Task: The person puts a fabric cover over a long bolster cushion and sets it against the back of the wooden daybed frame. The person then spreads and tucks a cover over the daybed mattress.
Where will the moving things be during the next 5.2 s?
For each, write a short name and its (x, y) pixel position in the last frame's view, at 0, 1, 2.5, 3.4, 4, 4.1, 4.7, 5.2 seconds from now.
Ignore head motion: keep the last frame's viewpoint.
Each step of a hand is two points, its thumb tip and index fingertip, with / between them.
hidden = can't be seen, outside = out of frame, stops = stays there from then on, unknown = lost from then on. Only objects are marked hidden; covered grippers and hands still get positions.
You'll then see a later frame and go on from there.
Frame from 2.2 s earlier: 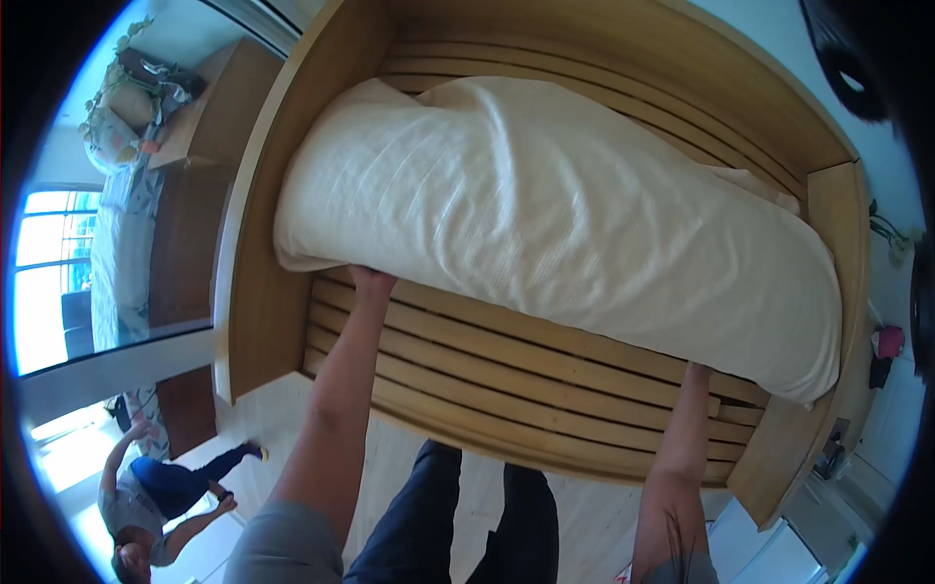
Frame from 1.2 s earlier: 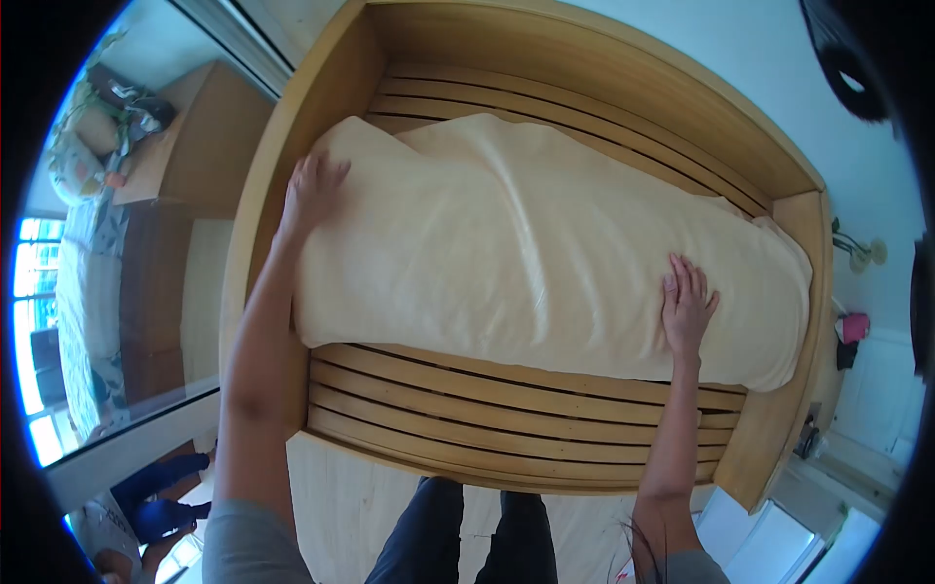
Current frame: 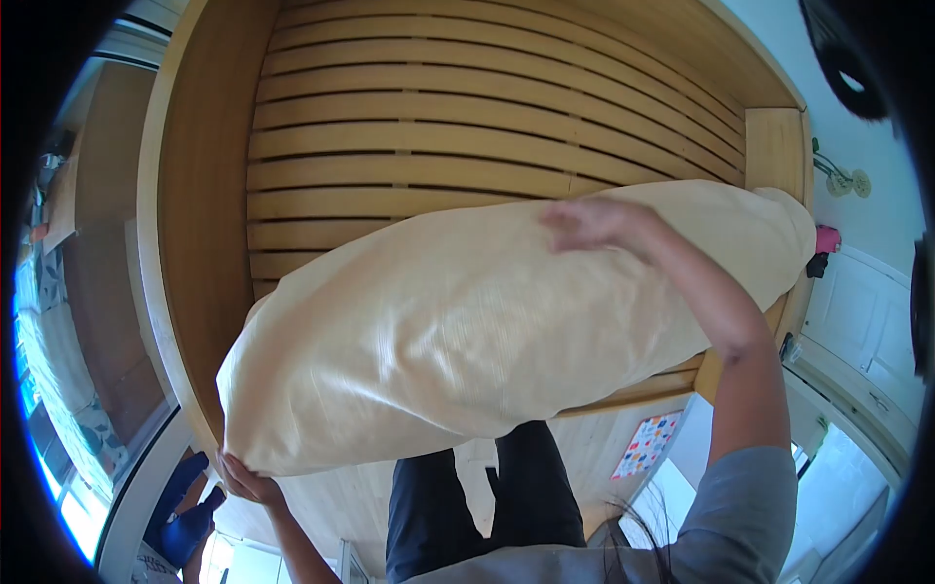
long beige bolster cushion: hidden hidden (656, 324) (552, 313) (478, 342) (414, 382) (473, 17) (574, 83)
peach fitted fabric cover: (497, 321) (544, 389) (571, 434) (492, 419) (442, 437) (439, 438) (506, 348) (521, 333)
left hand: (232, 461)/(222, 447) (322, 401)/(306, 406) outside/(351, 567) (231, 382)/(214, 355) (206, 451)/(183, 404) (197, 454)/(164, 411) (346, 473)/(338, 461) (381, 144)/(414, 54)
right hand: (556, 234)/(549, 224) (682, 301)/(681, 293) (787, 403)/(785, 394) (367, 375)/(360, 345) (347, 365)/(339, 357) (355, 382)/(344, 384) (513, 118)/(544, 105) (701, 174)/(689, 170)

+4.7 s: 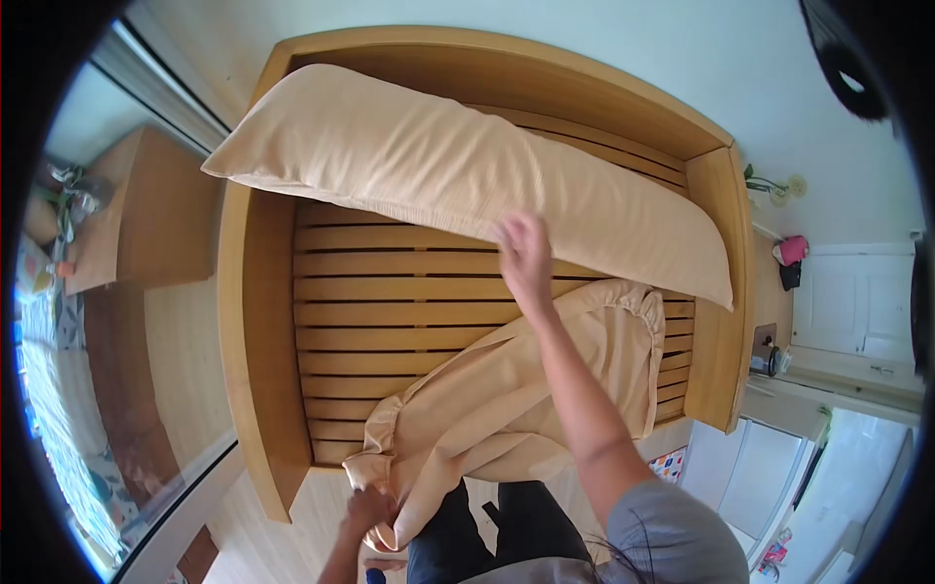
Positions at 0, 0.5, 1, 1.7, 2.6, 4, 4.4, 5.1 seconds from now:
long beige bolster cushion: (482, 175) (538, 191) (531, 152) (581, 173) (550, 138) hidden hidden hidden
peach fitted fabric cover: (511, 401) (522, 385) (522, 385) (522, 385) (522, 385) (799, 582) outside hidden
left hand: (389, 506)/(379, 498) (414, 244)/(436, 182) (489, 97)/(473, 88) (548, 119)/(523, 124) (446, 143)/(420, 100) unknown
right hand: (505, 228)/(520, 218) (642, 233)/(634, 231) (621, 199)/(624, 219) (605, 217)/(601, 218) (582, 164)/(606, 174) unknown

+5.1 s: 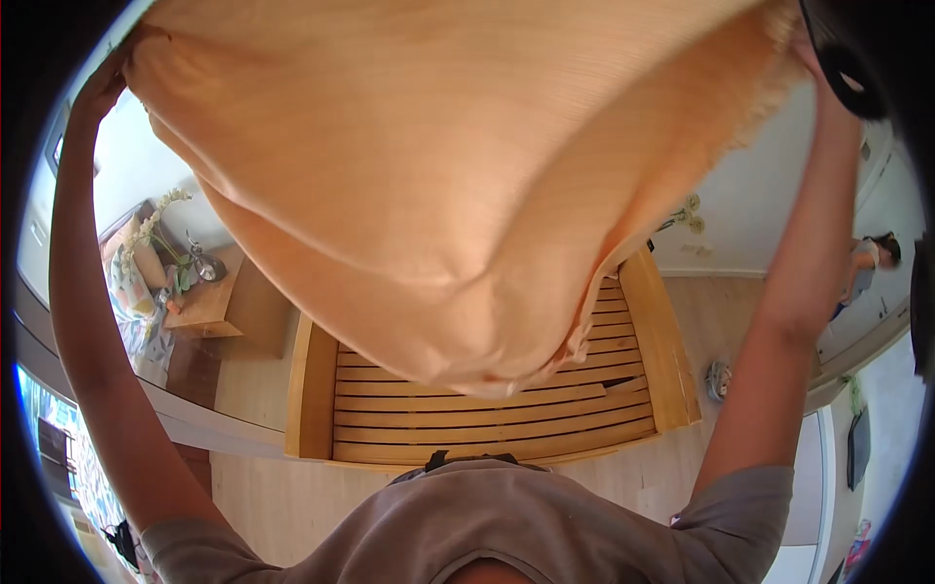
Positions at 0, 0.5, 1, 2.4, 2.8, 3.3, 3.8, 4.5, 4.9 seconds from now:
peach fitted fabric cover: (453, 175) (450, 274) (421, 343) (313, 279) (394, 341) (458, 336) (376, 297) (365, 252) (413, 294)
left hand: (128, 38)/(141, 36) (197, 236)/(204, 247) (171, 189)/(175, 196) unknown
right hand: (773, 51)/(763, 48) (761, 231)/(761, 232) (712, 410)/(709, 396) (571, 319)/(590, 324) (604, 198)/(579, 189) (547, 175)/(581, 120) (608, 297)/(633, 292) (647, 223)/(682, 195) (651, 218)/(631, 213)

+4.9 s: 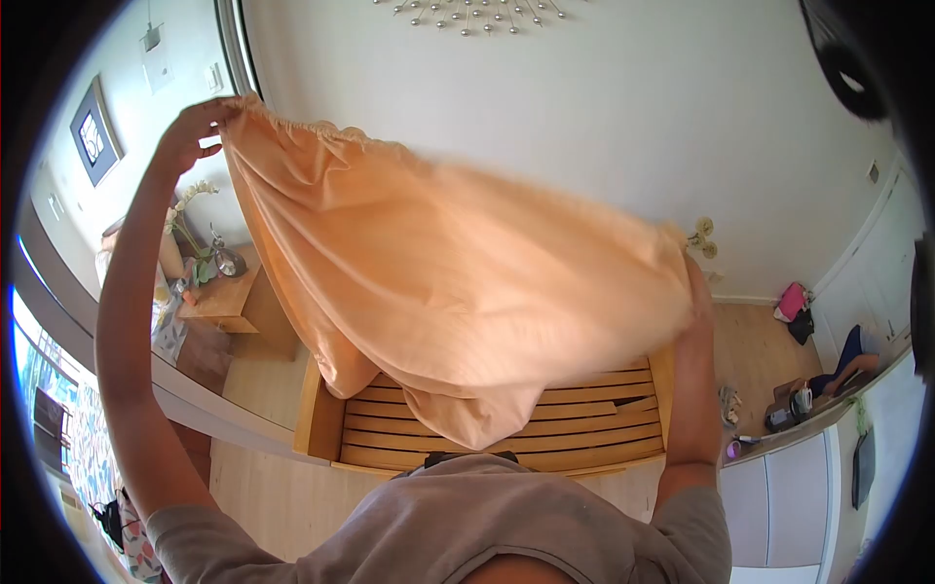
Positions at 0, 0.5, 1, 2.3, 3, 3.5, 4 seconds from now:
peach fitted fabric cover: (453, 277) (495, 284) (538, 267) (507, 332) (461, 344) (390, 338) (452, 329)
left hand: (232, 107)/(240, 99) (218, 135)/(229, 127) (215, 73)/(225, 72) (421, 309)/(429, 319) (429, 245)/(447, 248) (286, 301)/(309, 261) (296, 231)/(319, 203)
right hand: (666, 222)/(647, 219) (686, 210)/(675, 212) (759, 270)/(711, 246) (639, 197)/(627, 205) (504, 363)/(495, 360) (442, 355)/(443, 324) (556, 225)/(532, 212)

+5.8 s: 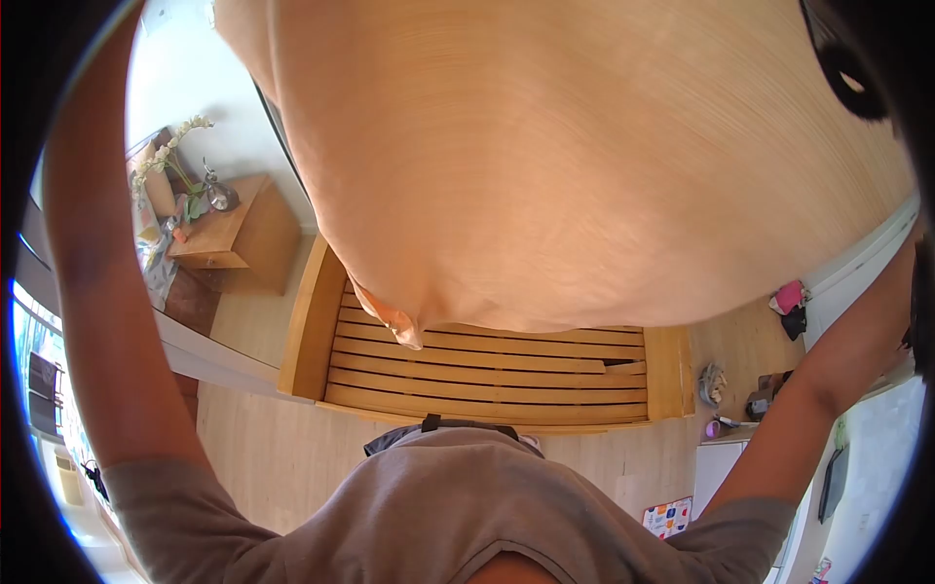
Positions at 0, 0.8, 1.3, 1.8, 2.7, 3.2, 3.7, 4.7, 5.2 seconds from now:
peach fitted fabric cover: hidden hidden (431, 189) (425, 329) (514, 325) (513, 348) (550, 264) (529, 315) (481, 327)

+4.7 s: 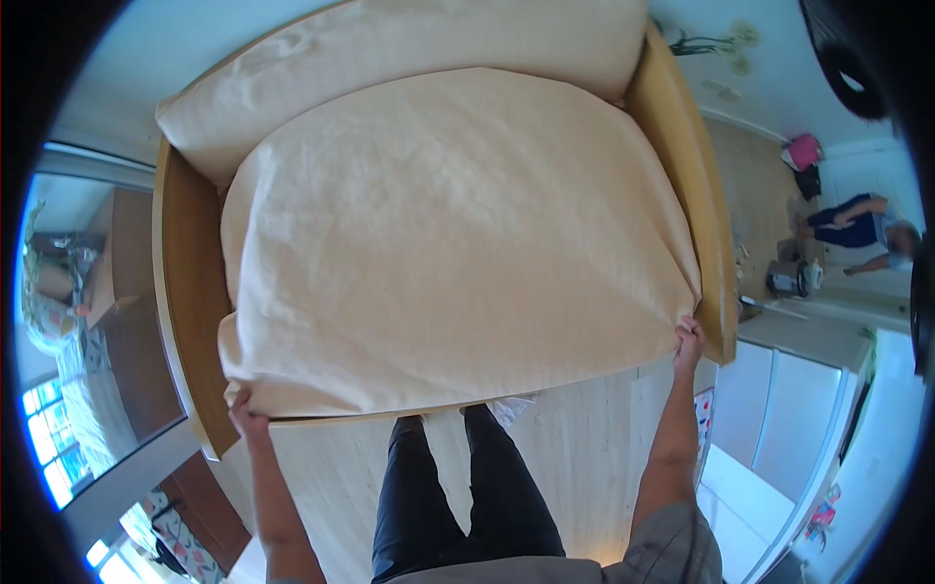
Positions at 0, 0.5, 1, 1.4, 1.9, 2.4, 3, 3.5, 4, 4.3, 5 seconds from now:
peach fitted fabric cover: (460, 248) (406, 257) (294, 300) (282, 311) (260, 325) (278, 340) (286, 331) (287, 293) (370, 271) (416, 267) (575, 240)
left hand: (244, 393)/(244, 379) (287, 395)/(285, 398) (260, 402)/(254, 404) (275, 377)/(272, 375) (246, 400)/(256, 388) (260, 417)/(260, 421) (254, 410)/(262, 408) (262, 408)/(270, 415) (279, 395)/(267, 378) (278, 382)/(267, 368) (629, 175)/(640, 173)
right hand: (679, 329)/(685, 319) (602, 270)/(603, 255) (224, 252)/(215, 253) (226, 248)/(223, 248) (219, 254)/(212, 240) (227, 253)/(225, 248) (228, 259)/(226, 238) (223, 257)/(215, 239) (396, 298)/(386, 287) (608, 353)/(611, 349) (598, 334)/(587, 326)

